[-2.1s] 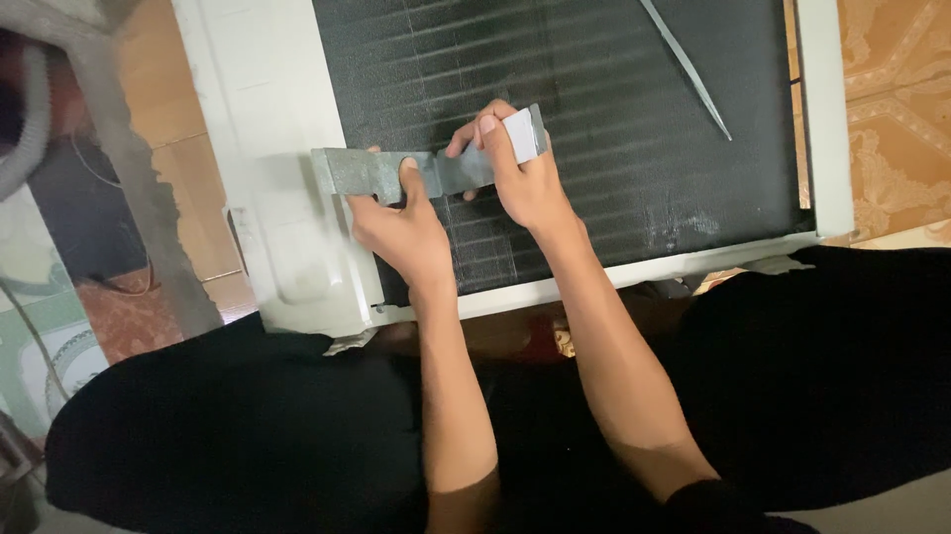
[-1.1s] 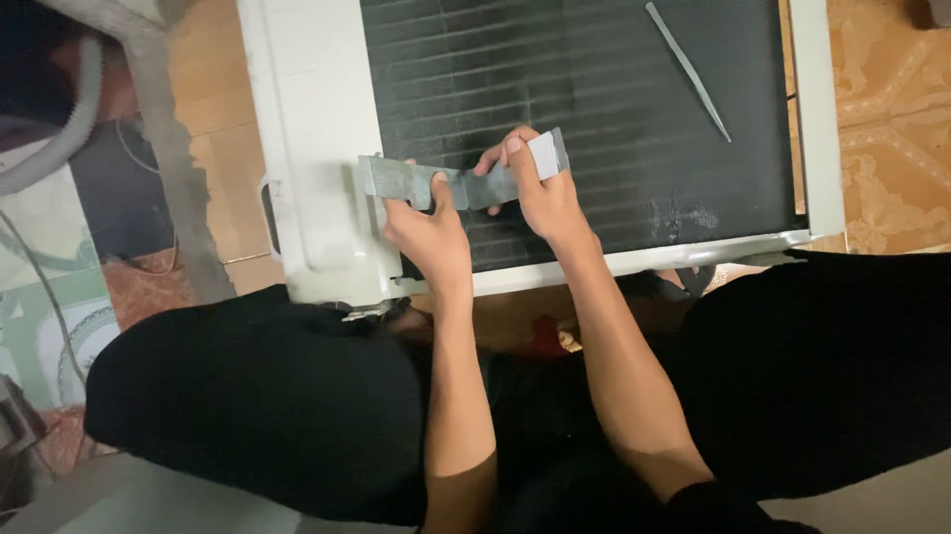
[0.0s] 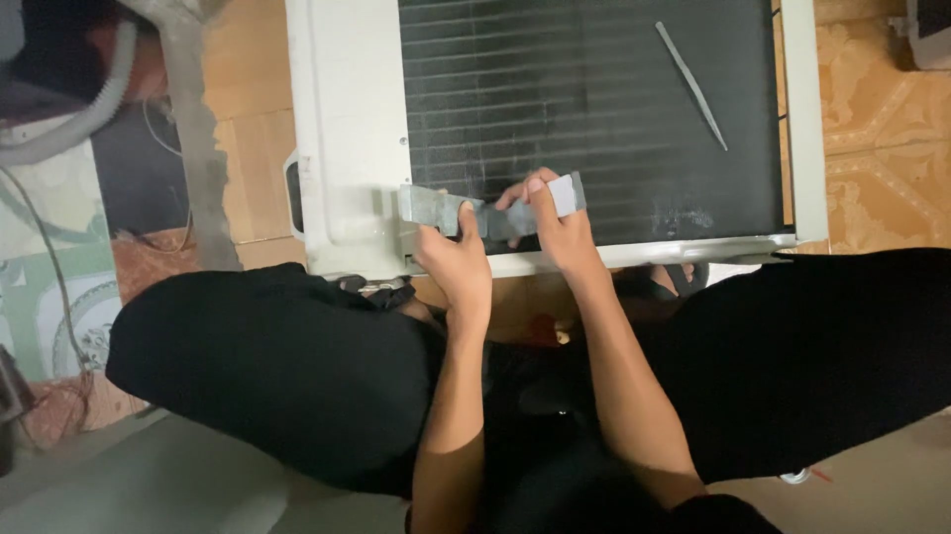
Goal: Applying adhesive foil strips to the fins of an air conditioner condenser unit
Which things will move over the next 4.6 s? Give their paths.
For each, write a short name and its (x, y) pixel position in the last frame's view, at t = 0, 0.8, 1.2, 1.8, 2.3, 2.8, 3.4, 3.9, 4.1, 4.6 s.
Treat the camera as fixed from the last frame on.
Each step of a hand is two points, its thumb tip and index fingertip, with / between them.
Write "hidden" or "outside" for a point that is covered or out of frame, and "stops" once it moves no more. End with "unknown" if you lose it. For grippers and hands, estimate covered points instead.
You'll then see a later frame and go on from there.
notched galvanized metal strip: (443, 209) (563, 195) (571, 192) (562, 194) (544, 210) (513, 205) (460, 214) (481, 223) stops
metal strip with white tape band: (538, 206) (580, 249) (588, 236) (556, 253) (620, 217) (606, 217) (646, 212) (594, 225) stops
left hand: (464, 205)/(447, 214) (548, 231)/(536, 193) (546, 239)/(544, 192) (547, 236)/(540, 184) (538, 248)/(530, 196) (542, 238)/(513, 186) (491, 239)/(452, 188) (505, 243)/(482, 200) (505, 246)/(483, 199) (505, 251)/(484, 201)
right hand: (539, 176)/(527, 200) (533, 234)/(572, 228) (559, 219)/(581, 224) (529, 234)/(528, 202) (594, 193)/(609, 192) (571, 217)/(576, 190) (615, 207)/(623, 189) (570, 228)/(574, 209) (567, 230)/(572, 211) (565, 234)/(573, 214)

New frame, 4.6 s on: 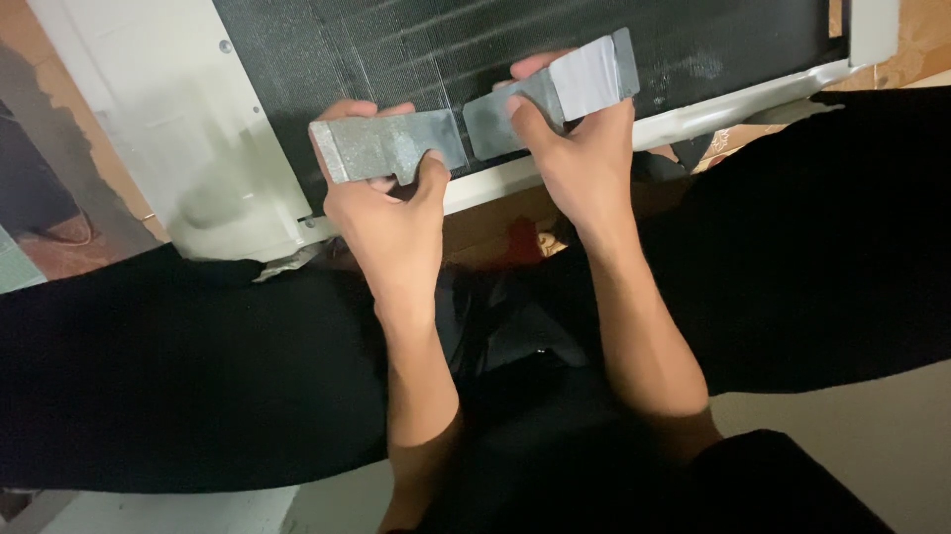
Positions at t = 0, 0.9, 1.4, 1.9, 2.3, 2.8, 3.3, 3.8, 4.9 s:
notched galvanized metal strip: (388, 147) (394, 145) (424, 145) (410, 148) (436, 145) (432, 139) (437, 129) (432, 122) (363, 143)
metal strip with white tape band: (553, 93) (552, 92) (547, 90) (548, 91) (544, 86) (549, 79) (561, 68) (554, 74) (610, 102)
left hand: (435, 166)/(371, 105) (443, 166)/(383, 105) (461, 167)/(420, 112) (449, 168)/(404, 112) (465, 165)/(431, 111) (465, 157)/(429, 104) (474, 142)/(437, 92) (459, 114)/(422, 76) (399, 143)/(346, 100)
right hand: (519, 111)/(524, 75) (520, 113)/(523, 72) (515, 108)/(515, 70) (514, 112)/(517, 75) (511, 105)/(512, 70) (518, 103)/(521, 65) (533, 93)/(535, 58) (535, 90)/(530, 61) (576, 90)/(567, 93)

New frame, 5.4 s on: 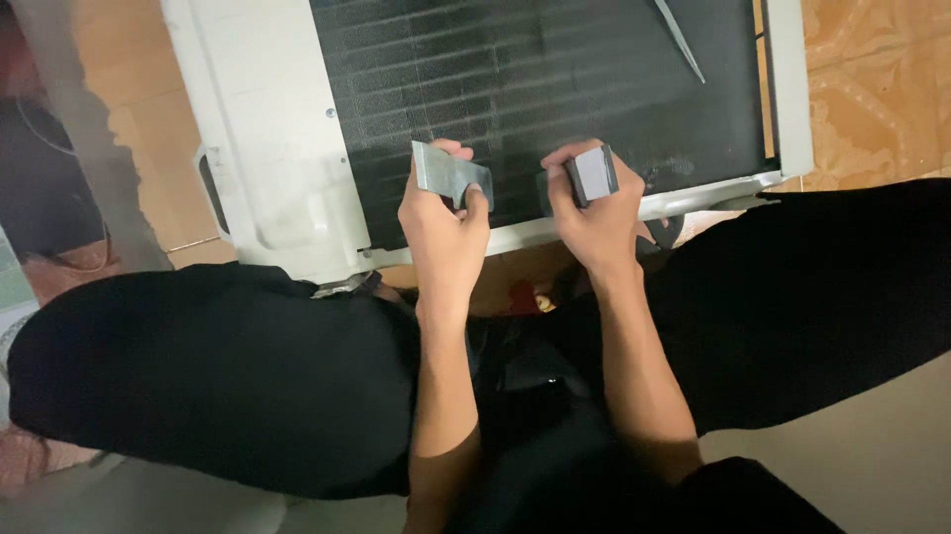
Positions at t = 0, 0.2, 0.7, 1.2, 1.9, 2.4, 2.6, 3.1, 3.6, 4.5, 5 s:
notched galvanized metal strip: (449, 174) (448, 174) (436, 176) (439, 174) hidden hidden hidden (532, 102) (527, 94) (540, 91) (530, 89)
metal strip with white tape band: (580, 178) (546, 183) (590, 161) (581, 161) (551, 156) (545, 148) (551, 139) (546, 139) (542, 136) stops
left hand: (469, 188)/(458, 149) (471, 185)/(461, 151) (453, 178)/(439, 144) (457, 174)/(442, 140) (188, 412)/(168, 413) (288, 363)/(278, 368) (289, 360)/(267, 373) (288, 364)/(271, 374) (279, 350)/(254, 346) (291, 362)/(268, 372) (278, 356)/(248, 364)
right hand: (560, 171)/(548, 172) (526, 174)/(523, 170) (573, 147)/(550, 163) (558, 149)/(542, 155) (558, 134)/(537, 113) (544, 119)/(527, 114) (546, 118)/(529, 111) (539, 116)/(521, 117) (533, 119)/(519, 117) (537, 104)/(522, 103) (533, 103)/(520, 103)

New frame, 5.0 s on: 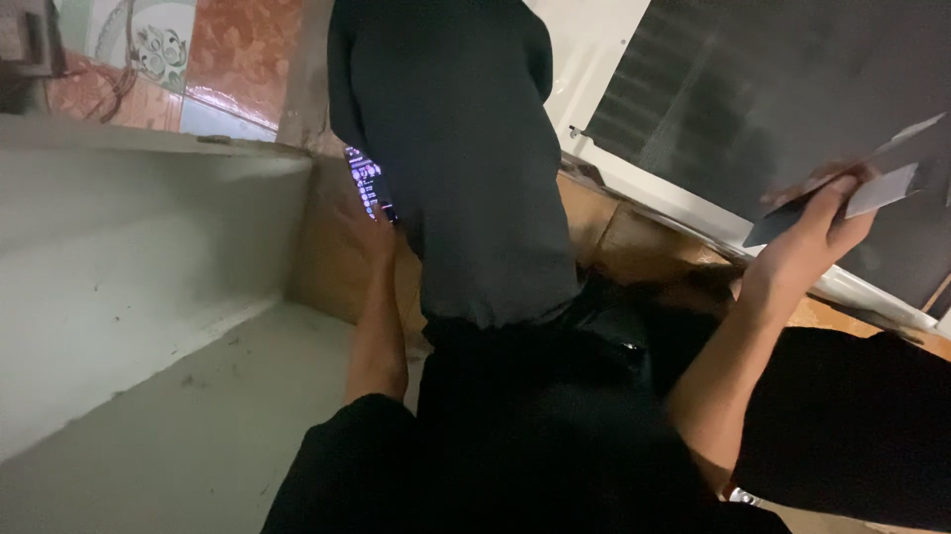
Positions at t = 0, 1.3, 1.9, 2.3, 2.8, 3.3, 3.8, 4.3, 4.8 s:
notched galvanized metal strip: (859, 162) (845, 160) (838, 154) (833, 154) (830, 155) (841, 157) (832, 159) stops
metal strip with white tape band: (835, 203) (824, 202) (820, 197) (816, 197) (813, 196) (823, 200) (816, 201) stops
left hand: (377, 204)/(353, 190) (385, 199)/(350, 200) (373, 211)/(349, 203) (379, 218)/(348, 211) (377, 219)/(347, 213) (372, 222)/(350, 207) (367, 210)/(350, 203) (369, 214)/(360, 208) (371, 230)/(355, 223)
right hand: (850, 174)/(835, 166) (848, 164)/(835, 156) (834, 169)/(824, 164) (829, 170)/(820, 163) (823, 172)/(817, 161) (832, 177)/(827, 164) (822, 178)/(820, 162) stops

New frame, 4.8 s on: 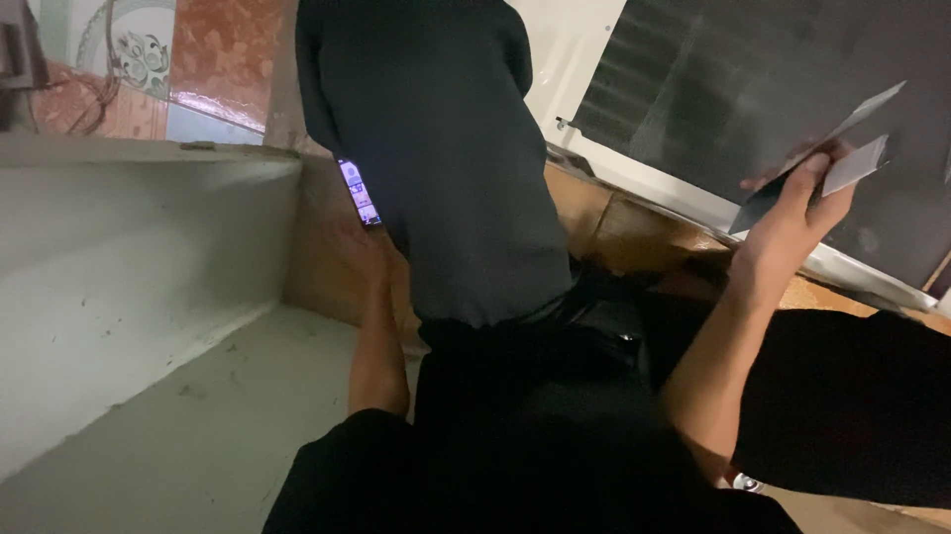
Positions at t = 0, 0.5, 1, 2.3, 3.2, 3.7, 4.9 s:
notched galvanized metal strip: (829, 136) (839, 141) (838, 165) (668, 132) (696, 134) (703, 130) (710, 127)
metal strip with white tape band: (813, 181) (820, 188) (825, 198) (857, 221) (809, 210) (806, 206) (807, 203)
left hand: (364, 227)/(347, 220) (323, 202)/(339, 208) (600, 282)/(570, 284) (676, 153)/(662, 78) (699, 145)/(698, 91) (707, 144)/(705, 89) (714, 146)/(717, 99)
right hand: (818, 161)/(825, 137) (827, 166)/(823, 149) (822, 178)/(831, 166) (882, 209)/(859, 212) (801, 197)/(822, 203) (798, 191)/(820, 200) (793, 190)/(826, 195)

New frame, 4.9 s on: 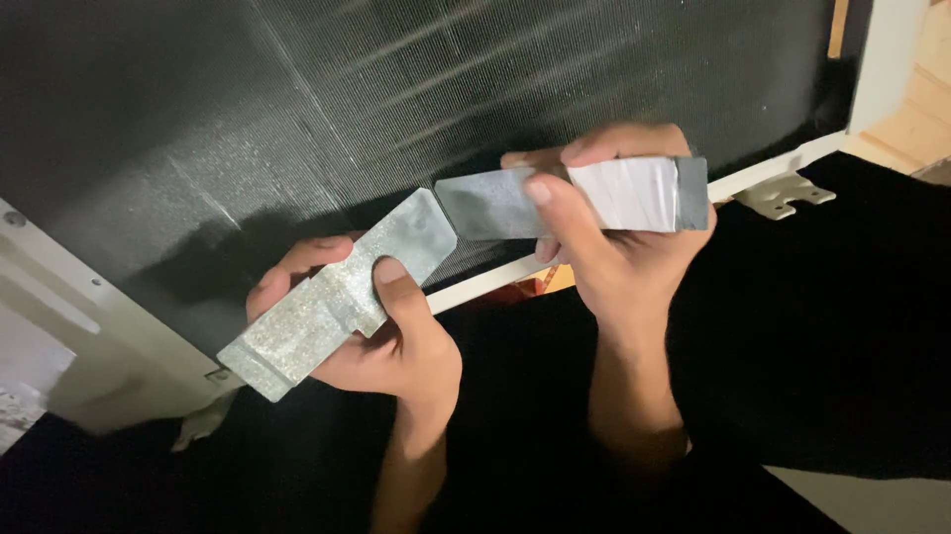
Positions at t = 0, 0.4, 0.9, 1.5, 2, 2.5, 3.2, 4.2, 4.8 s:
notched galvanized metal strip: (340, 294) (343, 292) (343, 289) (347, 287) (347, 287) (350, 284) (352, 287) (354, 287) (281, 325)
metal strip with white tape band: (572, 197) (585, 198) (599, 192) (626, 189) (660, 179) (663, 186) (718, 183) (751, 178) (818, 219)
left hand: (381, 266)/(294, 258) (382, 265)/(300, 253) (383, 265)/(291, 250) (387, 266)/(288, 247) (388, 266)/(298, 243) (389, 263)/(293, 242) (389, 264)/(298, 248) (394, 267)/(295, 248) (317, 297)/(224, 296)
right hand: (538, 182)/(590, 151) (546, 180)/(591, 159) (567, 170)/(612, 152) (597, 155)/(637, 146) (636, 141)/(673, 136) (640, 151)/(679, 145) (692, 139)/(735, 132) (738, 130)/(770, 132) (868, 175)/(894, 170)

